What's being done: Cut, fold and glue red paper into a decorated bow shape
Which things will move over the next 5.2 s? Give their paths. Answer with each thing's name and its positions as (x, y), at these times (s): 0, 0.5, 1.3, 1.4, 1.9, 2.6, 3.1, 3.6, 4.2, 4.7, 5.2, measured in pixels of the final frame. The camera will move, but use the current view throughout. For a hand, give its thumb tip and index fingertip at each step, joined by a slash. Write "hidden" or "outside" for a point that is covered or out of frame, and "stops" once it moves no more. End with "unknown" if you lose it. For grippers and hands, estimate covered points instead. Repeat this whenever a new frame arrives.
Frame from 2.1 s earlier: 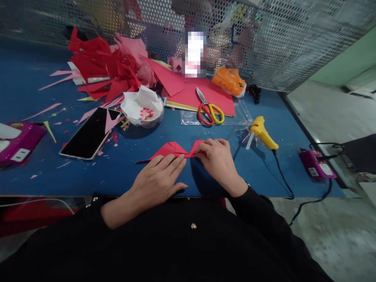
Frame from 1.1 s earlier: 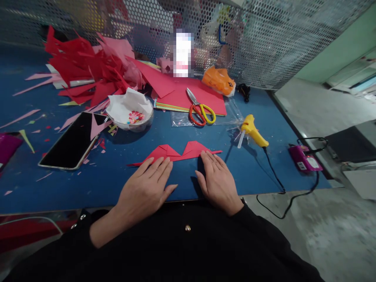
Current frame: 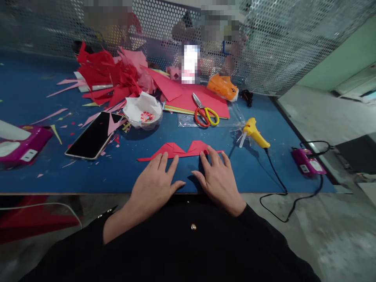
left hand: (184, 181)/(175, 156) (192, 182)/(183, 154) (179, 180)/(162, 158) (179, 180)/(163, 158) (183, 184)/(165, 156) (183, 186)/(172, 156) (183, 186)/(169, 156) (182, 183)/(173, 154) (190, 175)/(183, 154) (192, 173)/(187, 154) (190, 172)/(186, 156)
right hand: (191, 171)/(201, 153) (185, 176)/(189, 152) (185, 174)/(189, 152) (185, 173)/(189, 152) (186, 173)/(189, 152) (186, 173)/(187, 153) (187, 172)/(187, 152) (187, 172)/(187, 152) (197, 167)/(203, 150) (204, 164)/(211, 149) (198, 166)/(200, 151)

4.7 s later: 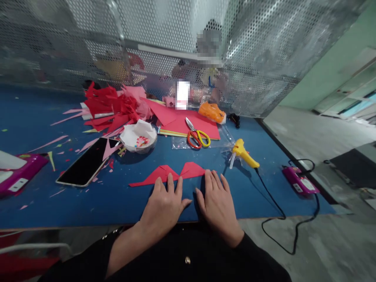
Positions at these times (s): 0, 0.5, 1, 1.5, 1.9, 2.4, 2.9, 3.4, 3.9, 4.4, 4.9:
left hand: (186, 197)/(181, 177) (185, 196)/(180, 179) (162, 190)/(173, 179) (173, 179)/(178, 178) (177, 185)/(183, 179) (179, 186)/(185, 179) (181, 188)/(188, 178) (173, 185)/(180, 174) (152, 183)/(157, 170) (186, 196)/(187, 180) (180, 191)/(182, 177)
right hand: (198, 187)/(205, 171) (193, 189)/(194, 173) (177, 194)/(175, 179) (192, 186)/(186, 173) (189, 190)/(181, 177) (196, 189)/(189, 176) (193, 190)/(186, 176) (209, 188)/(208, 174) (209, 190)/(207, 175) (202, 188)/(199, 173) (194, 190)/(191, 175)

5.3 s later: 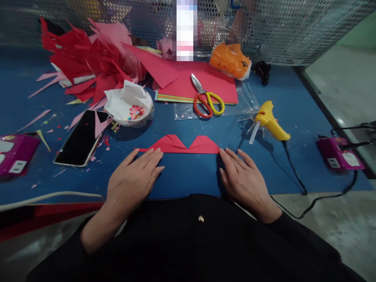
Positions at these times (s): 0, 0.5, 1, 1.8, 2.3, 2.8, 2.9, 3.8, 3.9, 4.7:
folded red paper bow piece: (186, 150) (185, 150) (185, 143) (184, 150) (178, 148) (183, 146) stops
left hand: (163, 168)/(163, 153) (152, 157)/(151, 142) (195, 165)/(199, 158) (194, 162)/(200, 155) (185, 177)/(203, 173) (187, 172)/(190, 169) (188, 172)/(189, 170) (187, 165)/(185, 168) (187, 165)/(184, 167) (190, 176)/(192, 167)
right hand: (222, 167)/(220, 150) (220, 156)/(216, 147) (214, 153)/(215, 153) (208, 173)/(212, 153) (207, 178)/(197, 178) (198, 166)/(191, 162) (197, 166)/(191, 162) (195, 162)/(195, 165) stops

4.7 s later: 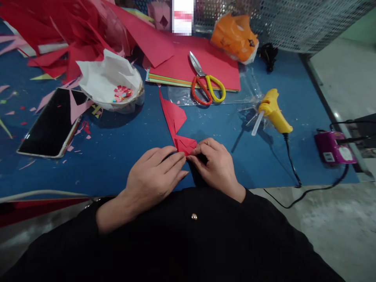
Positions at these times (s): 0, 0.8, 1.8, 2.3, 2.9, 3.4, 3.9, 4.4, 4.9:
folded red paper bow piece: (176, 136) (176, 135) (175, 135) (172, 137) (174, 136) (174, 139) (170, 176) (176, 126) (180, 127)
left hand: (185, 169)/(188, 160) (185, 174)/(186, 159) (188, 178)/(189, 162) (176, 156)/(180, 151) (167, 126)/(164, 120) (181, 122)/(177, 126) (178, 142)/(180, 139) (157, 148)/(169, 144) (176, 161)/(180, 157)
right hand: (190, 154)/(192, 156) (192, 153)/(194, 152) (192, 178)/(186, 161) (199, 168)/(188, 162) (162, 110)/(166, 105) (181, 81)/(190, 97) (213, 138)/(215, 135) (187, 158)/(178, 157) (193, 157)/(188, 158)

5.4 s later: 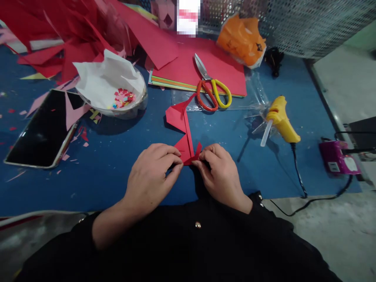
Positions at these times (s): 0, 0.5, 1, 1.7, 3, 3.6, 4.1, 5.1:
left hand: (181, 163)/(182, 166) (183, 161)/(182, 164) (185, 166)/(191, 159) (191, 181)/(193, 163) (196, 191)/(198, 169) (199, 199)/(199, 172) (206, 190)/(199, 167) (153, 95)/(167, 92)
right hand: (196, 159)/(196, 163) (194, 158)/(197, 162) (194, 158)/(198, 159) (201, 173)/(189, 151) (206, 169)/(189, 148) (205, 168)/(190, 148) (200, 167)/(188, 149) (188, 163)/(182, 158)

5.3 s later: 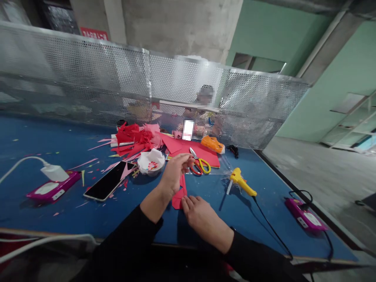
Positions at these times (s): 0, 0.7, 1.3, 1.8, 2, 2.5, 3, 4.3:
folded red paper bow piece: (182, 188) (181, 188) (178, 174) (178, 184) (178, 188) (170, 165) (171, 164) (177, 170)
left hand: (188, 155)/(192, 157) (183, 172)/(183, 176) (183, 171)/(177, 177) (186, 177)/(181, 183) (189, 186)/(181, 193) (174, 159)/(173, 166) (173, 159)/(173, 164) (176, 166)/(176, 168)
right hand: (187, 210)/(181, 200) (188, 208)/(182, 202) (191, 160)/(192, 160) (189, 166)/(191, 173) (188, 167)/(190, 173) (182, 169)/(183, 173) (182, 169)/(184, 172) (191, 166)/(189, 169)

